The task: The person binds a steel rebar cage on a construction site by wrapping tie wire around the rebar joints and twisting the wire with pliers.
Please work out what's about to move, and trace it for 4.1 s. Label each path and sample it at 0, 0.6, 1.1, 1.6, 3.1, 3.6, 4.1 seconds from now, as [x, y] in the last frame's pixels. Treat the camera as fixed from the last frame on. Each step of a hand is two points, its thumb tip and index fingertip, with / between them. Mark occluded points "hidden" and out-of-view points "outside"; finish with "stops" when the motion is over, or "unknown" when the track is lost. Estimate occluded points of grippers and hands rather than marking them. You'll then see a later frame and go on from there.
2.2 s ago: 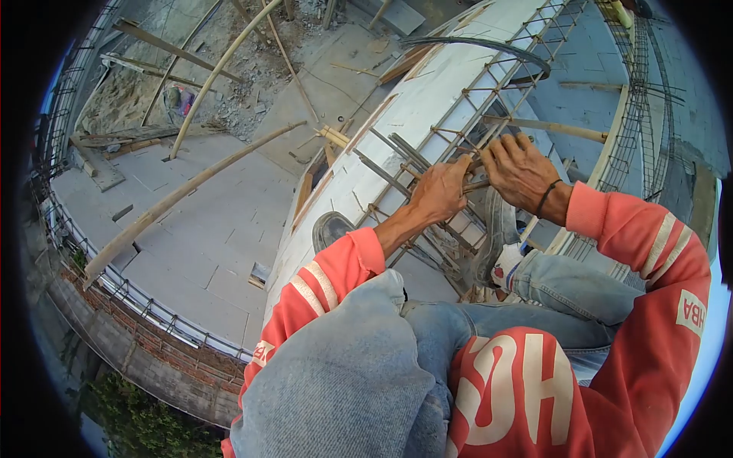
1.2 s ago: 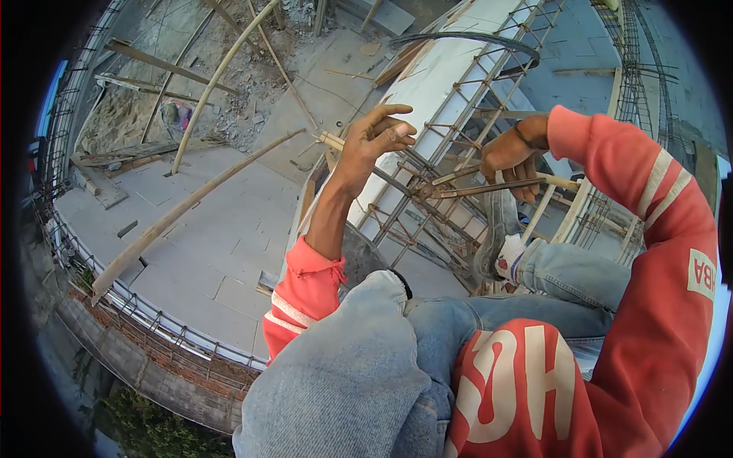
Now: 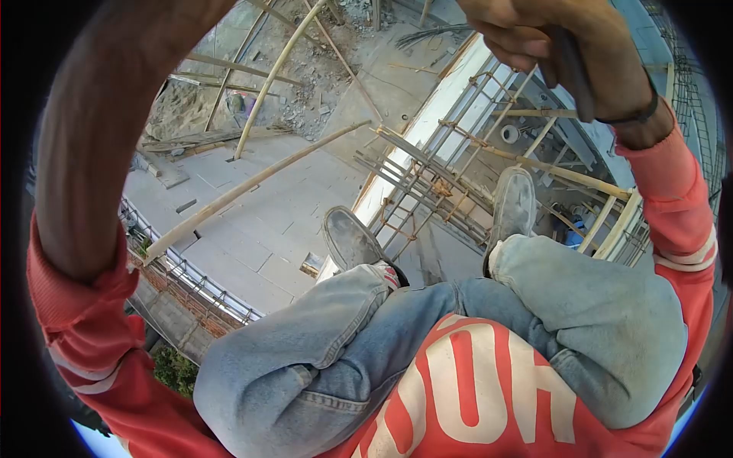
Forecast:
long-handled steel pliers: [568, 60] [558, 102] [557, 85] [555, 69] hidden hidden [506, 108]
right hand: outside [543, 61]/[524, 75] unknown

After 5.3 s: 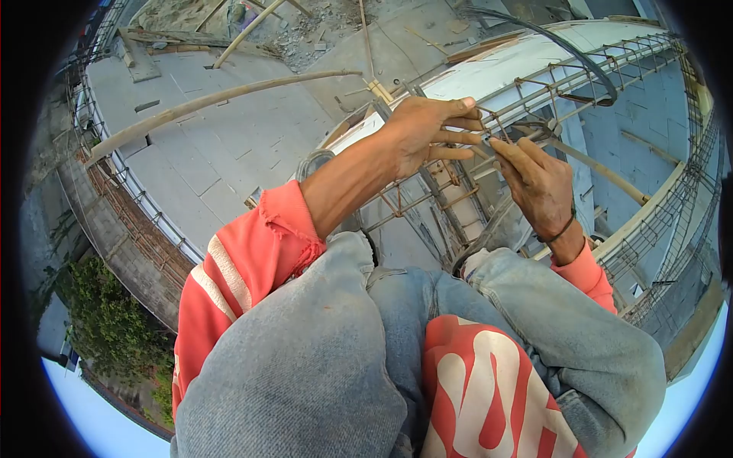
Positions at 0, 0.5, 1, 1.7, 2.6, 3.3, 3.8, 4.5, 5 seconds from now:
short piece of tie wire: [487, 136] [477, 192] [462, 183] [470, 181] [469, 179] [467, 164] [491, 170] [480, 171] [482, 170]
left hand: [471, 98]/[477, 117] [447, 166]/[435, 174] [449, 189]/[440, 175] [462, 182]/[456, 173] [466, 178]/[463, 173] [461, 181]/[469, 177] [464, 182]/[485, 174] [472, 178]/[486, 170] [468, 172]/[472, 168]
right hand: [503, 161]/[499, 142] [505, 208]/[502, 202] [485, 204]/[475, 189] [482, 197]/[488, 197] [471, 188]/[478, 191] [472, 145]/[471, 143] [494, 174]/[500, 168] [476, 182]/[470, 172] [490, 189]/[487, 176]

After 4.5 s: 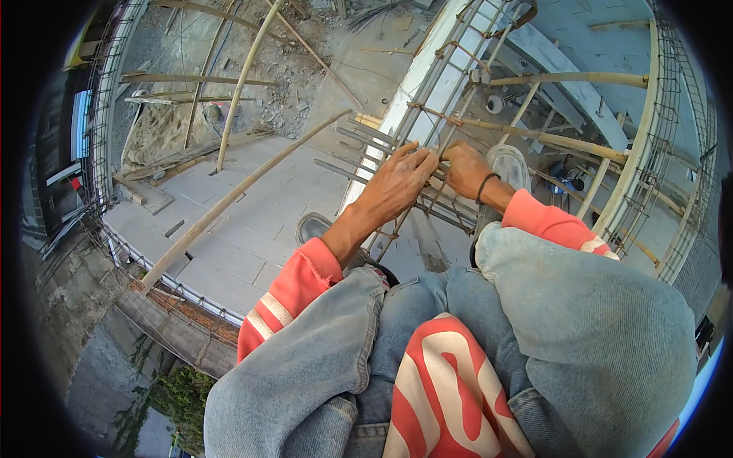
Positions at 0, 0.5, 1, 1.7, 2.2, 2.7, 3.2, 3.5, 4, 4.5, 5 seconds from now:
long-handled steel pliers: [480, 79] [480, 79] [480, 79] [480, 79] [480, 79] [480, 79] [480, 79] [480, 81] [492, 29] [587, 163] [494, 171]
short piece of tie wire: [440, 161] [435, 162] [439, 166] [437, 175] [435, 141] [445, 169] [439, 169] [439, 168] [434, 167] [425, 170] [436, 172]
left hand: [426, 175]/[435, 160] [422, 172]/[422, 166] [418, 168]/[424, 165] [428, 167]/[426, 170] [427, 169]/[426, 154] [441, 173]/[432, 161] [438, 176]/[438, 162] [443, 172]/[440, 149] [429, 172]/[434, 147] [418, 175]/[416, 170] [419, 171]/[412, 170]
right hand: [448, 170]/[439, 165] [455, 173]/[447, 163] [459, 177]/[460, 171] [449, 197]/[453, 194] [440, 146]/[442, 139] [471, 185]/[483, 181] [485, 91]/[491, 85] [478, 89]/[482, 65] outside [573, 170]/[543, 153] [524, 191]/[497, 160]

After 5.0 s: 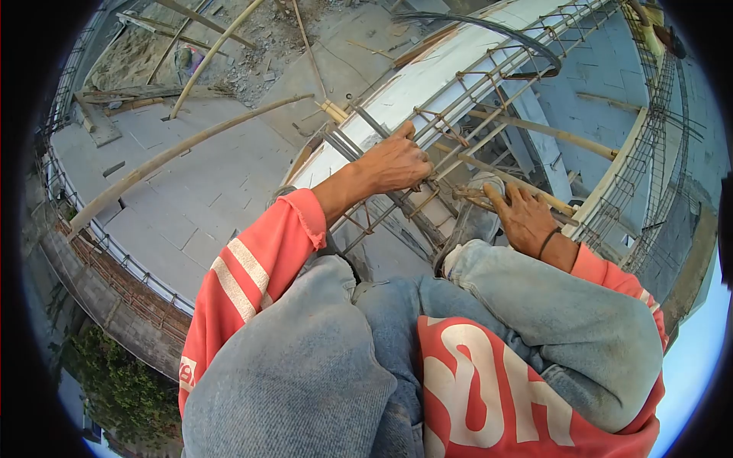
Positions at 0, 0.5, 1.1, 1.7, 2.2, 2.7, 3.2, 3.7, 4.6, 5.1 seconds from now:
long-handled steel pliers: [487, 196] [478, 185] [478, 203] [480, 179] [478, 181] [468, 187] [475, 186] [479, 174] [475, 169] [472, 189]
left hand: [417, 175]/[411, 172] [416, 178]/[411, 171] [417, 178]/[414, 173] [406, 216]/[421, 193] [406, 219]/[421, 187] [403, 219]/[417, 189] [418, 183]/[424, 161] [418, 183]/[413, 170] [419, 178]/[414, 173] [418, 177]/[410, 173]
right hand: [508, 219]/[492, 187] [484, 200]/[471, 165] [487, 227]/[480, 210] [499, 181]/[497, 163] [497, 177]/[499, 170] [494, 206]/[492, 193] [506, 210]/[500, 191] [514, 182]/[506, 169] [504, 161]/[504, 153] [505, 206]/[505, 197]

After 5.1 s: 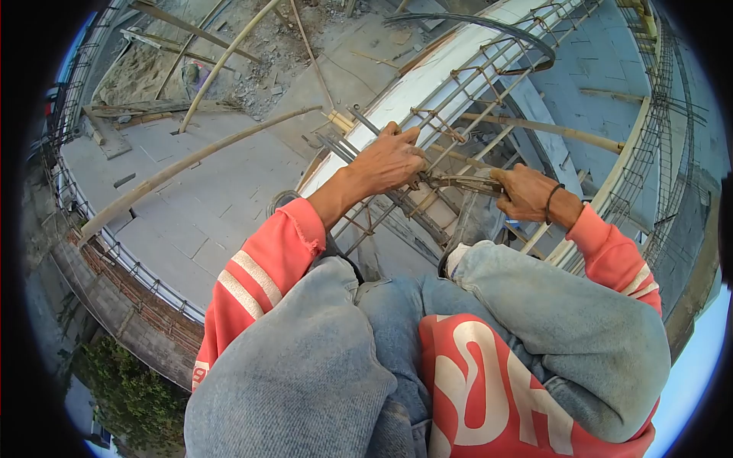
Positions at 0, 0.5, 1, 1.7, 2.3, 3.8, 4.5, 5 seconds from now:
long-handled steel pliers: [470, 183] [477, 167] [477, 173] [473, 160] [479, 160] [472, 161] [479, 175] [479, 180]
left hand: [415, 175]/[407, 171] [412, 177]/[409, 169] [414, 177]/[407, 170] [411, 179]/[412, 166] [431, 179]/[428, 166] [374, 109]/[367, 111] [375, 108]/[368, 111] [374, 106]/[369, 105]
right hand: [505, 200]/[505, 190] [515, 160]/[498, 140] [511, 167]/[506, 152] [515, 173]/[516, 163] [512, 150]/[493, 122] [516, 150]/[492, 120] [521, 187]/[524, 181] [508, 198]/[515, 198]

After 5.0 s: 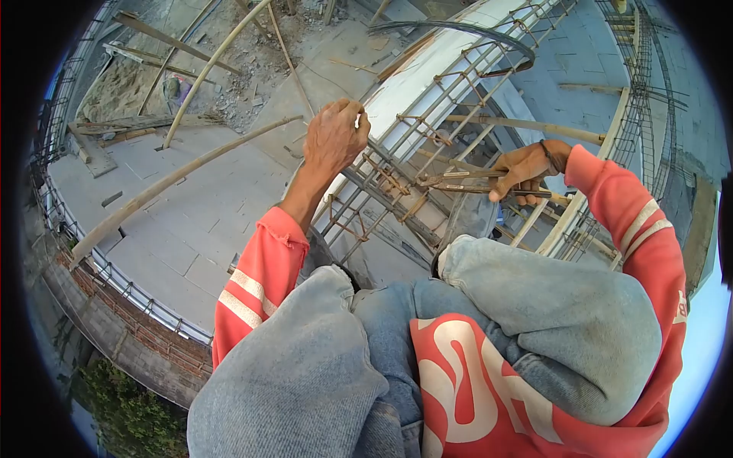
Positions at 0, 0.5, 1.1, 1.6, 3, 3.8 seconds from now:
long-handled steel pliers: [467, 182] [433, 141] [400, 114] [380, 123] [329, 67] [372, 66]
left hand: [363, 115]/[358, 114] [370, 92]/[388, 68] [371, 85]/[373, 71] [352, 63]/[358, 78] [324, 2]/[331, 18] [372, 34]/[374, 35]
right hand: [496, 197]/[503, 196] [493, 206]/[448, 201] [395, 183]/[411, 160] [395, 174]/[403, 145] [426, 76]/[423, 73] [382, 60]/[394, 57]

